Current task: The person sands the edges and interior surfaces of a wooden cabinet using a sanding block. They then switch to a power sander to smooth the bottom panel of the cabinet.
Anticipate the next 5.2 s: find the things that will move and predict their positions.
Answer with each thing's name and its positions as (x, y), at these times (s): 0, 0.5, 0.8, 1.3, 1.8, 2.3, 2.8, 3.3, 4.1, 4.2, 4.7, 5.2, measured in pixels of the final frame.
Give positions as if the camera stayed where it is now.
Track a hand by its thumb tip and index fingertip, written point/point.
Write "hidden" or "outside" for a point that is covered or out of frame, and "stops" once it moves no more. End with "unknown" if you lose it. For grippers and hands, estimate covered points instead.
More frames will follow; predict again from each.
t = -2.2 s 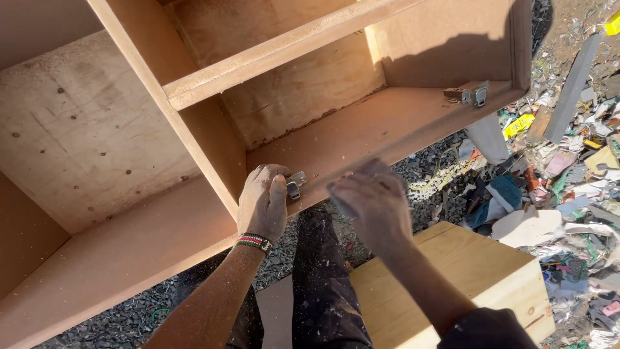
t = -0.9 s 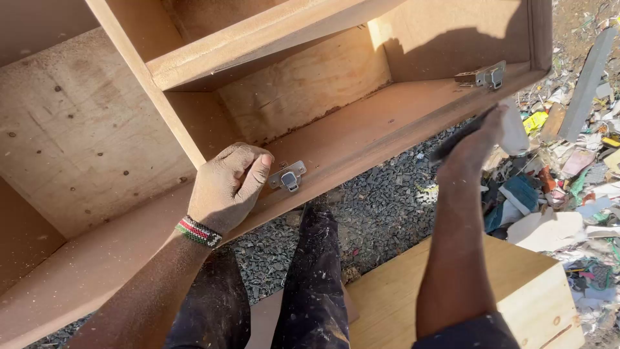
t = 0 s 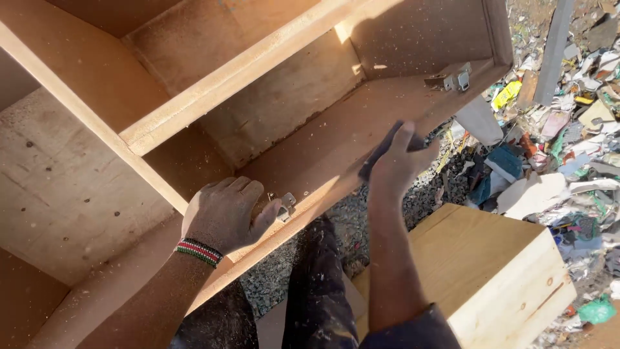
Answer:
dark sanding block with teal edge: (389, 150) (393, 131) (395, 121) (404, 115) (402, 121) (326, 202) (311, 241) (328, 171) (324, 205) (310, 197) (385, 144) (374, 187)
left hand: (280, 207)/(256, 208) (292, 204)/(261, 199) (288, 199)/(261, 202) (288, 200)/(260, 195) (286, 200)/(259, 198) (268, 188)/(256, 197) (261, 186)/(253, 190) (258, 193)/(252, 195) (264, 194)/(256, 199) (264, 192)/(256, 199) (255, 188)/(249, 203) (252, 187)/(246, 200)
right hand: (402, 134)/(428, 129) (378, 134)/(374, 132) (377, 134)/(388, 121) (387, 115)/(404, 113) (384, 134)/(394, 109) (334, 229)/(328, 179) (339, 233)/(304, 222) (321, 165)/(316, 164) (307, 190)/(305, 190) (302, 185)/(300, 185) (384, 151)/(378, 132) (376, 209)/(344, 192)

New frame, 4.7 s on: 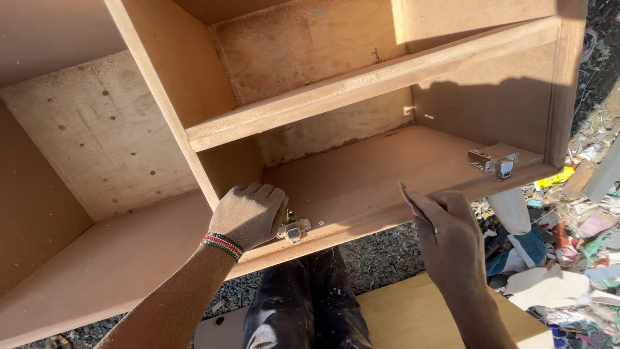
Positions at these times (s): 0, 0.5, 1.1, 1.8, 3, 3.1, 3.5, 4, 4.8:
dark sanding block with teal edge: (415, 206) (390, 238) (418, 236) (310, 206) (351, 223) (411, 222) (331, 258) (453, 215) (410, 225)
left hand: (282, 200)/(272, 210) (280, 199)/(270, 207) (291, 289)/(280, 255) (237, 227)/(225, 226) (232, 225)/(224, 229) (231, 225)/(224, 228) (235, 234)/(230, 237) (284, 230)/(280, 226) (336, 212)/(331, 220)
right hand: (411, 212)/(412, 191) (385, 257)/(360, 232) (423, 233)/(427, 232) (286, 216)/(300, 192) (335, 215)/(351, 192) (398, 219)/(405, 209) (332, 273)/(315, 255) (430, 232)/(417, 206) (427, 224)/(440, 209)

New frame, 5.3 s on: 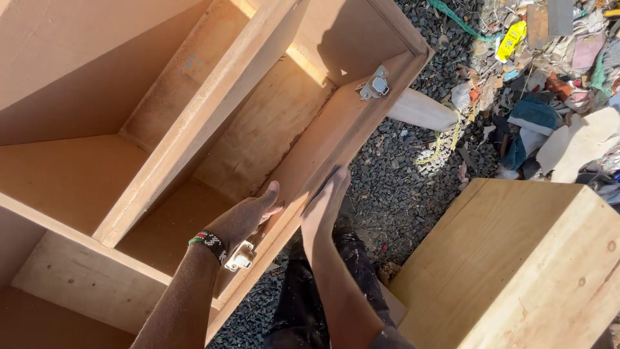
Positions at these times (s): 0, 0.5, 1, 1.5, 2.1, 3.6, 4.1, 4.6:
dark sanding block with teal edge: (323, 186) (388, 150) (335, 183) (315, 225) (352, 182) hidden (304, 226) (306, 206)
left hand: (277, 182)/(286, 206) (274, 182)/(285, 214) (240, 185)/(275, 207) (270, 202)/(281, 214) (254, 203)/(278, 209) (305, 180)/(302, 177) (301, 182)/(297, 179) (299, 176)/(296, 175)
right hand: (341, 168)/(340, 160) (390, 120)/(398, 127) (329, 210)/(316, 196) (332, 231)/(296, 223) (347, 192)/(332, 185) (341, 186)/(332, 166) (352, 173)/(340, 165) (315, 191)/(331, 170)

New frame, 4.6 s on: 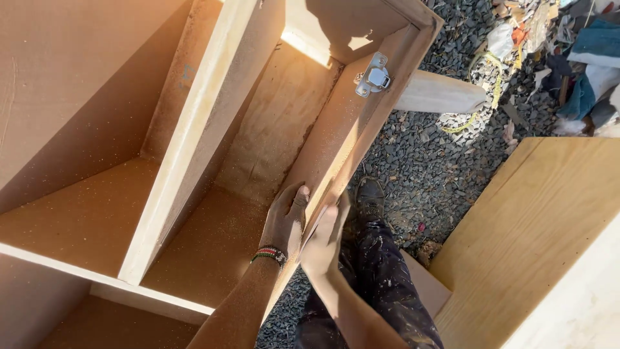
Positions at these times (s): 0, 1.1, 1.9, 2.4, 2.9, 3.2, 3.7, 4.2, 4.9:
dark sanding block with teal edge: (313, 227) (333, 240) (323, 244) (283, 301) (318, 240) (308, 265) (323, 253) (381, 186) (356, 186)
left hand: (306, 187)/(306, 181) (313, 286)/(291, 263) (232, 305)/(239, 301) (213, 325)/(233, 317) (228, 317)/(238, 311) (221, 315)/(237, 313) (197, 290)/(232, 273) (335, 165)/(317, 158) (314, 160)/(313, 156)
right hand: (320, 210)/(338, 179) (354, 233)/(307, 229) (341, 250)/(306, 240) (293, 306)/(265, 306) (330, 247)/(300, 251) (333, 256)/(298, 258) (332, 257)/(307, 248) (389, 172)/(394, 156) (342, 161)/(354, 141)

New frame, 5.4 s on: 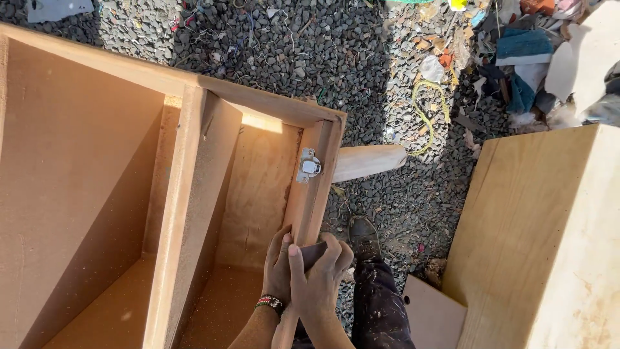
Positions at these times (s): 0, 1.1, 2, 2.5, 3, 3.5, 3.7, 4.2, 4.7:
dark sanding block with teal edge: (314, 255) hidden hidden (310, 247) (360, 154) (361, 180) (350, 132) (340, 147) (337, 195)
left hand: (285, 236)/(293, 226) (286, 240)/(293, 227) (286, 239)/(297, 228) (285, 240)/(292, 227) (289, 236)/(294, 224) (301, 232)/(288, 219) (326, 230)/(304, 216) (310, 258)/(301, 255) (315, 247)/(309, 248)
right hand: (296, 241)/(329, 225) (338, 195)/(339, 193) (322, 243)/(311, 248) (297, 238)/(324, 223) (335, 166)/(356, 150) (340, 166)/(348, 130) (353, 140)/(340, 128) (370, 159)/(358, 156) (353, 203)/(319, 210)

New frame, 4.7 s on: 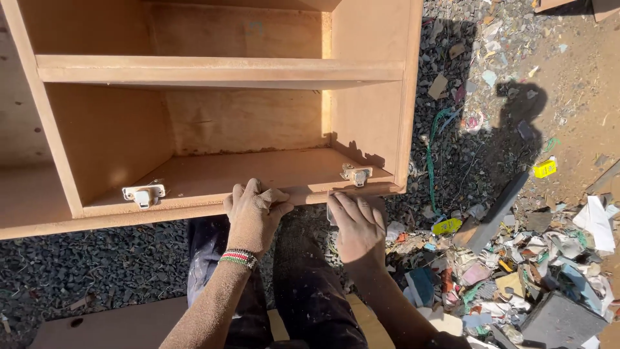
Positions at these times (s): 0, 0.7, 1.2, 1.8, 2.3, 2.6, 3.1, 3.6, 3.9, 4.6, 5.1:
dark sanding block with teal edge: (341, 209) (343, 206) (41, 250) outside outside outside outside stops
left hand: (292, 208)/(285, 203) (230, 209)/(235, 200) outside outside outside outside outside outside outside outside outside
right hand: (340, 224)/(327, 200) (324, 219)/(305, 196) outside outside outside outside outside outside outside outside outside

